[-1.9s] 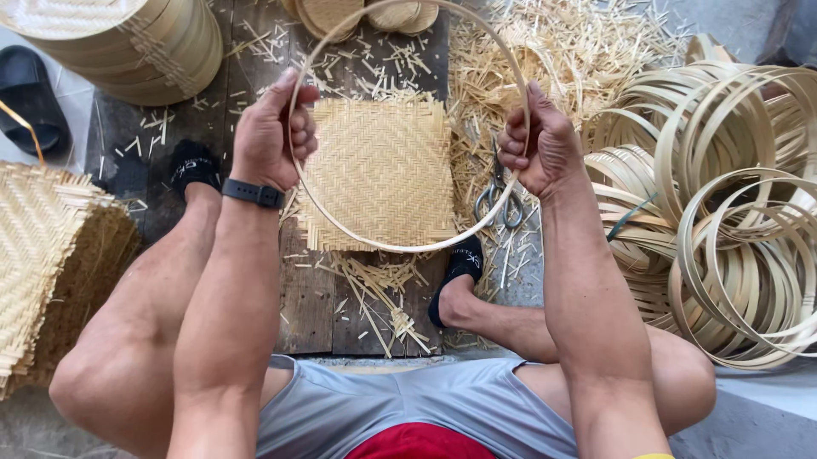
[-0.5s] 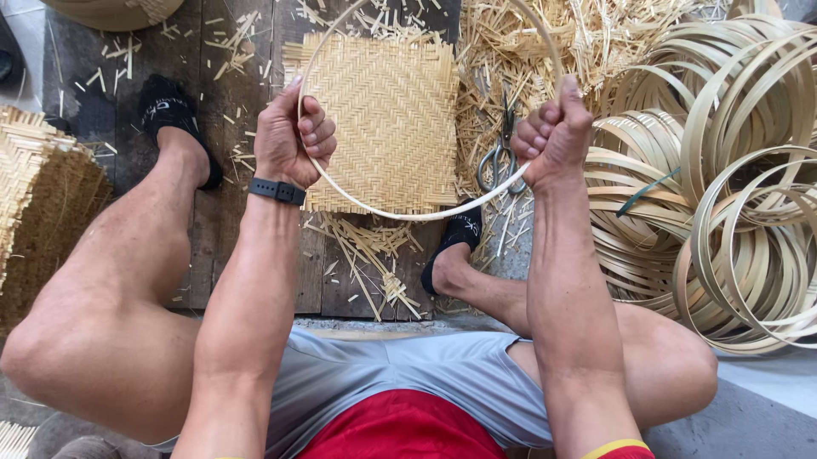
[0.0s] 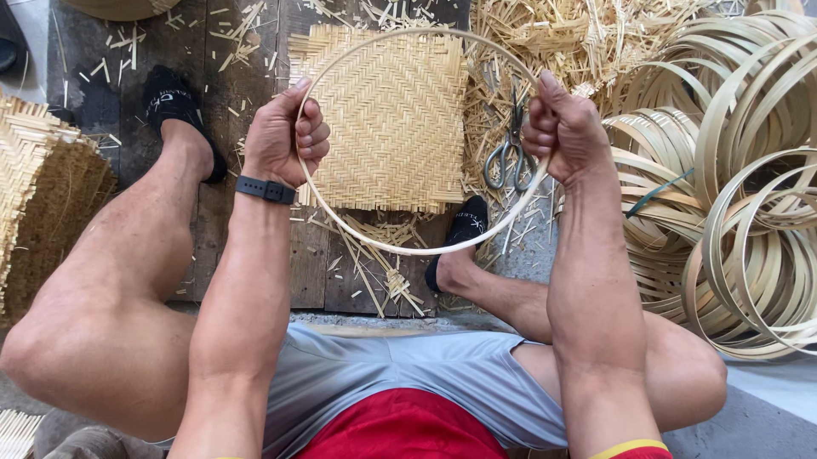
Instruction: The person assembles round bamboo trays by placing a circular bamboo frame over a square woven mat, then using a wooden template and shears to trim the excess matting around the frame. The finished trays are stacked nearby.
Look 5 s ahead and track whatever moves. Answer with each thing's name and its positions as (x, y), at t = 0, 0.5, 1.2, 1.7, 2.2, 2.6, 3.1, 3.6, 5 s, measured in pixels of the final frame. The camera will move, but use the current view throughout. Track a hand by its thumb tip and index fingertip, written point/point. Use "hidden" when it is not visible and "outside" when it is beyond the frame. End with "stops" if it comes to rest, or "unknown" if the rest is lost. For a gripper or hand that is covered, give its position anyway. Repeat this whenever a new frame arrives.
round bamboo hoop: (425, 140) (381, 109) (381, 134) (377, 134) (380, 133) (381, 135) (385, 140) (389, 125) (385, 138)
left hand: (297, 77)/(304, 109) (290, 93)/(291, 97) (307, 135)/(297, 122) (301, 137)/(293, 128) (307, 134)/(302, 127) (306, 133)/(302, 128) (375, 81)/(370, 94) (394, 54)/(389, 62) (317, 72)/(318, 99)
right hand: (549, 74)/(540, 110) (469, 117)/(472, 113) (455, 142)/(458, 138) (449, 141)/(452, 139) (454, 139)/(456, 138) (454, 137)/(456, 139) (367, 203)/(352, 156) (393, 110)/(404, 78) (334, 64)/(356, 81)

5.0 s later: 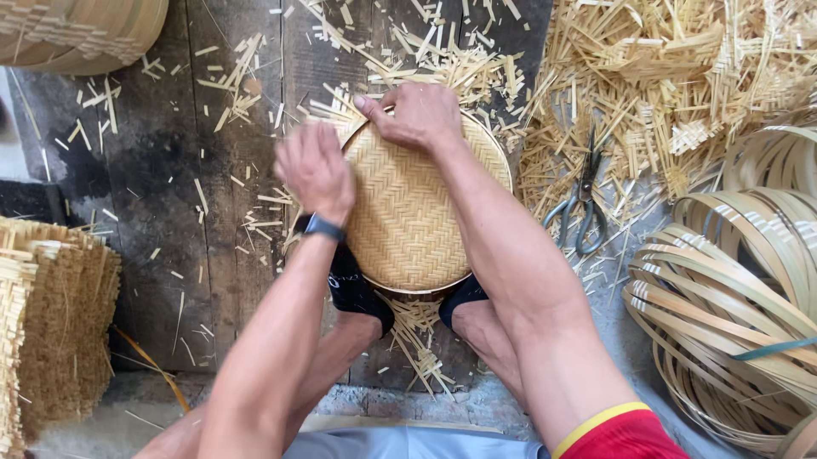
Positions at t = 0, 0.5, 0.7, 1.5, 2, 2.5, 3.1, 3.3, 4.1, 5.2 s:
round bamboo hoop: (420, 199) (421, 196) (422, 191) (417, 219) (414, 186) hidden hidden hidden hidden hidden
square woven bamboo mat: (417, 199) (418, 196) (422, 191) (417, 219) (414, 186) (455, 170) (440, 200) (440, 212) (425, 189) (433, 194)
round wooden template: hidden hidden hidden hidden hidden (452, 177) (440, 202) (438, 219) (422, 191) (427, 197)
metal shears: (583, 194) (583, 194) (583, 194) (583, 194) (583, 194) (583, 194) (583, 194) (583, 194) (573, 210) (536, 211)
left hand: (334, 119)/(337, 145) (335, 120)/(346, 155) (334, 116)/(348, 150) (264, 168)/(263, 183) (301, 138)/(320, 151) (290, 140)/(346, 148) (415, 222)/(370, 181) (403, 230)/(371, 182) (462, 241)/(450, 179) (498, 216)/(443, 172)
right hand: (356, 101)/(385, 108) (361, 128)/(395, 102) (364, 262)/(365, 213) (547, 205)/(568, 182) (513, 171)/(497, 171) (589, 183)/(541, 182) (463, 188)/(477, 140) (465, 212)/(484, 175) (548, 243)/(557, 234) (536, 222)/(556, 229)

